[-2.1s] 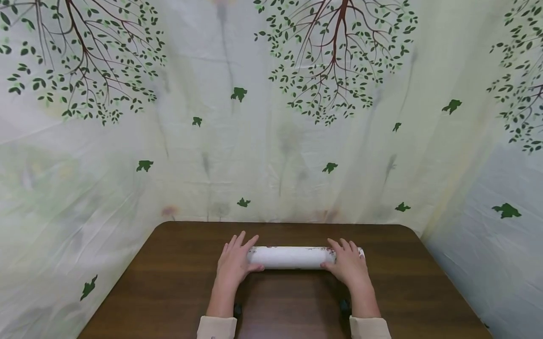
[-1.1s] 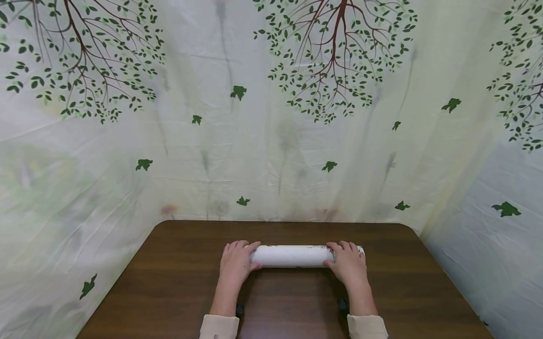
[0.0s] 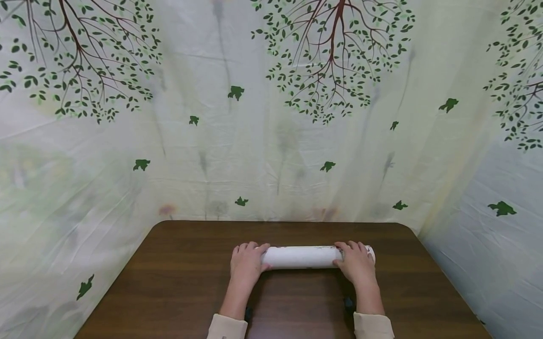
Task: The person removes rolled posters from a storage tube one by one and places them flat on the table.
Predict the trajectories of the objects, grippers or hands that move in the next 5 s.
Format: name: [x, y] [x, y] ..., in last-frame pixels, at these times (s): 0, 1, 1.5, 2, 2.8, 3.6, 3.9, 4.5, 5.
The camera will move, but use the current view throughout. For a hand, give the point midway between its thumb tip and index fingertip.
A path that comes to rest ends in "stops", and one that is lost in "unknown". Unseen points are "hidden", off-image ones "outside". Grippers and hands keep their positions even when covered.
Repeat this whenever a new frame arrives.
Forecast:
white storage tube with floral print: [305, 257] [313, 260] [318, 261] [321, 262] [325, 263] [325, 263] [326, 263] [334, 262] [338, 261]
left hand: [262, 256] [270, 259] [274, 259] [277, 261] [281, 262] [281, 262] [279, 258] [261, 249] [261, 246]
right hand: [326, 252] [315, 255] [304, 256] [295, 258] [294, 260] [293, 261] [294, 261] [302, 259] [305, 258]

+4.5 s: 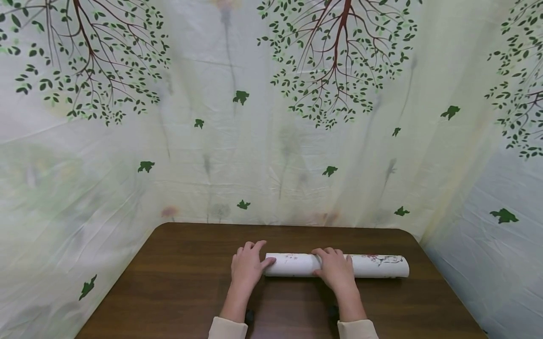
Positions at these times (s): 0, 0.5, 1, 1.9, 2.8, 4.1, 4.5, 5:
white storage tube with floral print: [336, 266] [340, 265] [341, 266] [341, 265] [341, 266] [348, 267] [350, 267] [355, 267]
glossy lavender poster: hidden hidden hidden hidden [326, 267] [308, 266] [305, 267] [302, 267]
left hand: [263, 251] [263, 249] [268, 251] [266, 255] [260, 264] [246, 262] stops
right hand: [304, 262] [307, 261] [307, 261] [308, 262] [309, 264] [315, 263] [317, 264] [322, 264]

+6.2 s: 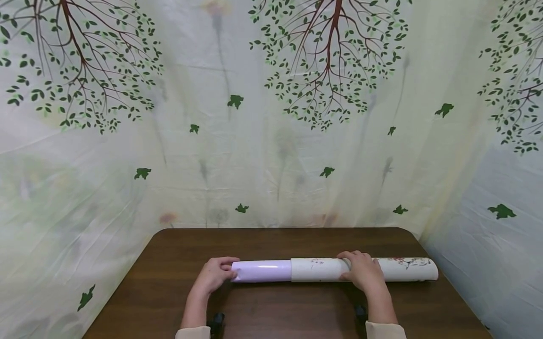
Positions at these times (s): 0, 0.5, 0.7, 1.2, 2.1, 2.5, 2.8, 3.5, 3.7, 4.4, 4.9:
white storage tube with floral print: [364, 269] [366, 270] [368, 269] [371, 270] [379, 273] [387, 273] [392, 276] [398, 277] [399, 277] [398, 275] [387, 269]
glossy lavender poster: [290, 270] [284, 271] [281, 271] [275, 271] [265, 271] [262, 271] [258, 271] [258, 272] [258, 274] [262, 276] [269, 279]
left hand: [230, 268] [224, 269] [222, 269] [217, 270] [208, 271] [204, 271] [202, 271] [200, 274] [201, 274] [204, 274] [212, 274]
right hand: [330, 267] [332, 267] [333, 267] [336, 267] [343, 267] [348, 267] [353, 267] [357, 266] [358, 266] [357, 262] [349, 256]

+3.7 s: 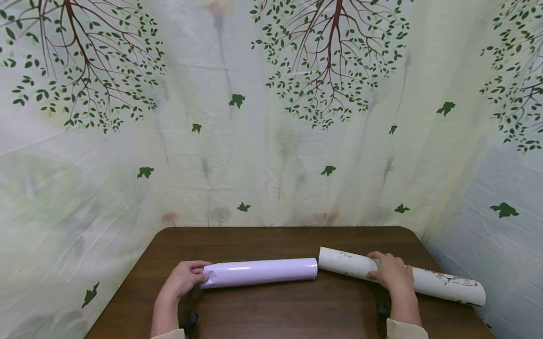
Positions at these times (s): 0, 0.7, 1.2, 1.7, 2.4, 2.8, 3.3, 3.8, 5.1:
white storage tube with floral print: [400, 276] [400, 274] [388, 268] [377, 263] [377, 268] [377, 268] [376, 266] [362, 260] [324, 251]
glossy lavender poster: [260, 272] [264, 274] [271, 277] [277, 279] [276, 281] [276, 281] [276, 281] [279, 280] [300, 282]
left hand: [203, 272] [206, 272] [214, 272] [220, 272] [218, 273] [219, 273] [219, 273] [222, 271] [241, 271]
right hand: [359, 265] [359, 260] [350, 255] [340, 253] [383, 262] [403, 273] [402, 273] [387, 265] [352, 252]

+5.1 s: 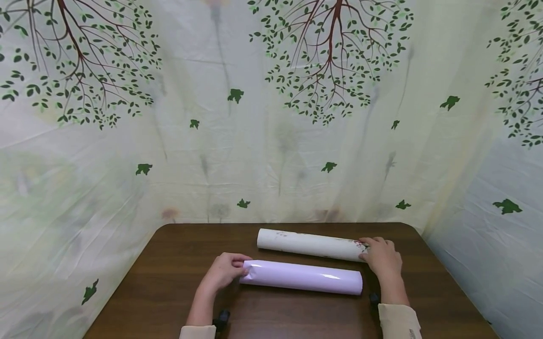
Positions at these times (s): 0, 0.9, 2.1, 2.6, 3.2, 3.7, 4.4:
white storage tube with floral print: [324, 247] [308, 244] [303, 242] stops
right hand: [352, 247] [338, 241] [340, 241] [352, 244] [346, 264] [340, 275] [342, 275]

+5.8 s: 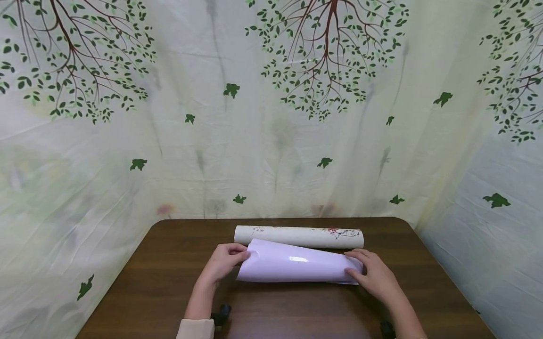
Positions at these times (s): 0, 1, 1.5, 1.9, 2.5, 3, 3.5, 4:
glossy lavender poster: [300, 265] [309, 261] [314, 262] [319, 264] [320, 258] [316, 257] [313, 261] [306, 261]
left hand: [242, 254] [255, 249] [259, 247] [264, 252] [273, 265] [262, 247] [277, 244] [269, 239]
right hand: [337, 262] [275, 270] [280, 264] [295, 247] [311, 235] [333, 223] [347, 217] [333, 220]

